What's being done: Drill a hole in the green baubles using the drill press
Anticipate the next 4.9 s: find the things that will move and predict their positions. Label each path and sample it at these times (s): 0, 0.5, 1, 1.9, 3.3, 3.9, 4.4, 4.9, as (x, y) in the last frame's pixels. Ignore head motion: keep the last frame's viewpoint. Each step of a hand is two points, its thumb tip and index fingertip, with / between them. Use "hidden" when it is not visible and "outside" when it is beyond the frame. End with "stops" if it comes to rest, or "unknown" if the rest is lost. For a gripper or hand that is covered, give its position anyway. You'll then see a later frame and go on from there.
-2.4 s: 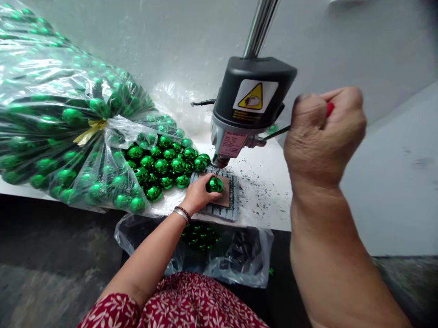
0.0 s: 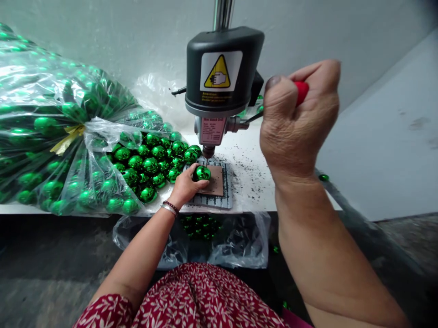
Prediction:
drill press lever with red knob: (300, 91) (299, 93) (301, 59) (295, 121) (267, 165) (300, 81) (292, 88) (296, 87)
shiny green bauble: (202, 174) (203, 174) (207, 175) (207, 175) (207, 175) (187, 176) (181, 141) (176, 111)
left hand: (208, 182)/(201, 167) (208, 182)/(201, 165) (212, 181)/(204, 165) (213, 182)/(206, 166) (213, 183)/(206, 167) (194, 179)/(188, 170) unknown
right hand: (287, 70)/(279, 91) (284, 70)/(276, 95) (277, 29)/(285, 73) (269, 110)/(275, 116) (250, 158)/(257, 157) (269, 65)/(276, 85) stops

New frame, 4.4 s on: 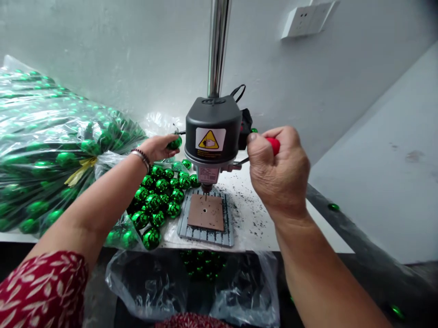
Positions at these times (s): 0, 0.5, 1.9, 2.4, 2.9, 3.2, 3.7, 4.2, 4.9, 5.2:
drill press lever with red knob: (272, 146) (275, 147) hidden hidden (266, 125) stops
shiny green bauble: (182, 173) (179, 146) hidden hidden (162, 231) (165, 229) (167, 230) (172, 234) (194, 209) (201, 211)
shiny green bauble: hidden hidden (193, 154) (198, 159) (203, 211) (209, 275) hidden hidden hidden hidden
shiny green bauble: hidden hidden (183, 203) (183, 203) (183, 203) (183, 203) (172, 195) hidden hidden hidden
right hand: (250, 134)/(257, 144) (251, 134)/(258, 145) (199, 158)/(200, 154) (195, 159)/(198, 155) unknown

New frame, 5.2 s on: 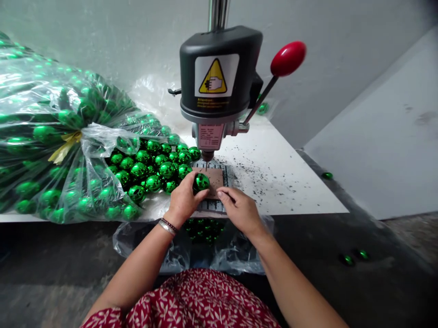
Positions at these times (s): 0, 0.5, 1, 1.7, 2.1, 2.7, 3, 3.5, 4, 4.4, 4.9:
drill press lever with red knob: (288, 58) (288, 58) (288, 58) (288, 58) (288, 58) (288, 58) (288, 58) (288, 58) (268, 69) (303, 93) (285, 140)
left hand: (205, 190)/(198, 173) (203, 189)/(200, 169) (202, 176)/(198, 171) (207, 181)/(200, 168) (204, 177)/(196, 166) (209, 180)/(202, 169) (213, 182)/(205, 168) (212, 185)/(205, 169) (214, 185)/(205, 169) (214, 185)/(205, 169) (214, 186)/(207, 173)
right hand: (220, 192)/(216, 191) (209, 184)/(207, 176) (210, 179)/(211, 177) (212, 183)/(207, 180) (206, 182)/(208, 181) (214, 179)/(206, 176) (217, 177)/(207, 169) (240, 161)/(235, 163) (264, 4)/(268, 65) (283, 64)/(278, 90) (268, 127)/(269, 134)

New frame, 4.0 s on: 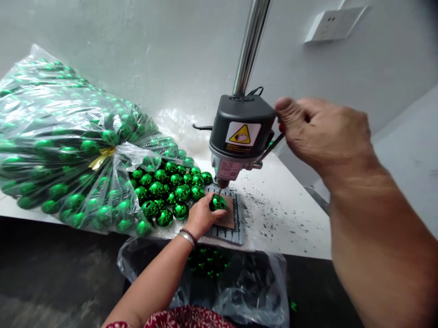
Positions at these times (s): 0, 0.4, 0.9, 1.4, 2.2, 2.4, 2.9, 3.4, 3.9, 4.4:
drill press lever with red knob: (283, 127) (311, 148) (298, 183) (290, 199) (313, 142) (311, 145) (312, 138) (311, 141) stops
shiny green bauble: (218, 204) (218, 203) (218, 203) (218, 204) (218, 232) (219, 261) hidden hidden hidden hidden
shiny green bauble: hidden hidden hidden hidden hidden hidden (184, 192) (207, 211) (212, 210) (209, 206)
left hand: (225, 211)/(217, 194) (225, 211)/(217, 194) (225, 212)/(219, 197) (225, 212)/(218, 195) (222, 247)/(221, 220) (213, 237)/(210, 214) (188, 198)/(180, 181) (214, 217)/(210, 199) (216, 211)/(210, 200) (213, 211)/(207, 193)
right hand: (282, 96)/(282, 122) (295, 129)/(291, 142) (284, 171)/(284, 176) (277, 188)/(276, 190) (299, 120)/(289, 138) (302, 119)/(289, 135) (298, 123)/(291, 137) (297, 124)/(290, 138) (290, 128)/(290, 138) (289, 128)/(292, 139)

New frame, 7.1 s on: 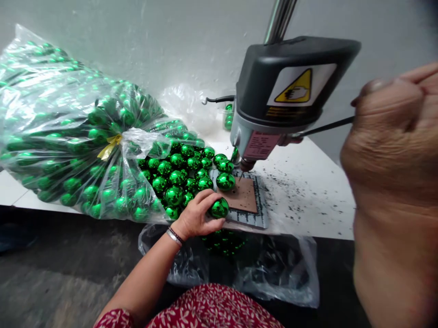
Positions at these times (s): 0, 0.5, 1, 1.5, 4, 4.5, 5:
drill press lever with red knob: (414, 105) (413, 71) (398, 54) (376, 67) stops
shiny green bauble: (218, 208) (229, 228) (219, 228) (208, 231) hidden (213, 224) (212, 234)
left hand: (221, 220)/(222, 196) (231, 243)/(237, 218) (220, 240)/(220, 216) (209, 242)/(208, 219) unknown
right hand: (412, 77)/(367, 87) (389, 54)/(358, 77) (379, 42)/(400, 48) (211, 196)/(210, 182) (276, 133)/(278, 135) unknown

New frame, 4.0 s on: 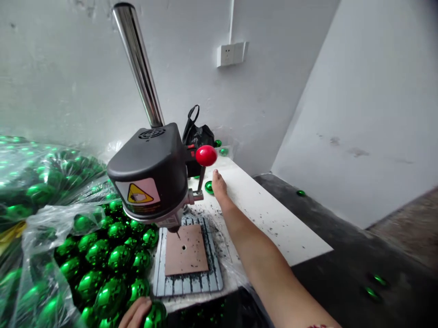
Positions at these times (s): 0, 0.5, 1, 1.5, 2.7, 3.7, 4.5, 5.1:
shiny green bauble: hidden (157, 316) outside outside (166, 255) (180, 245) stops

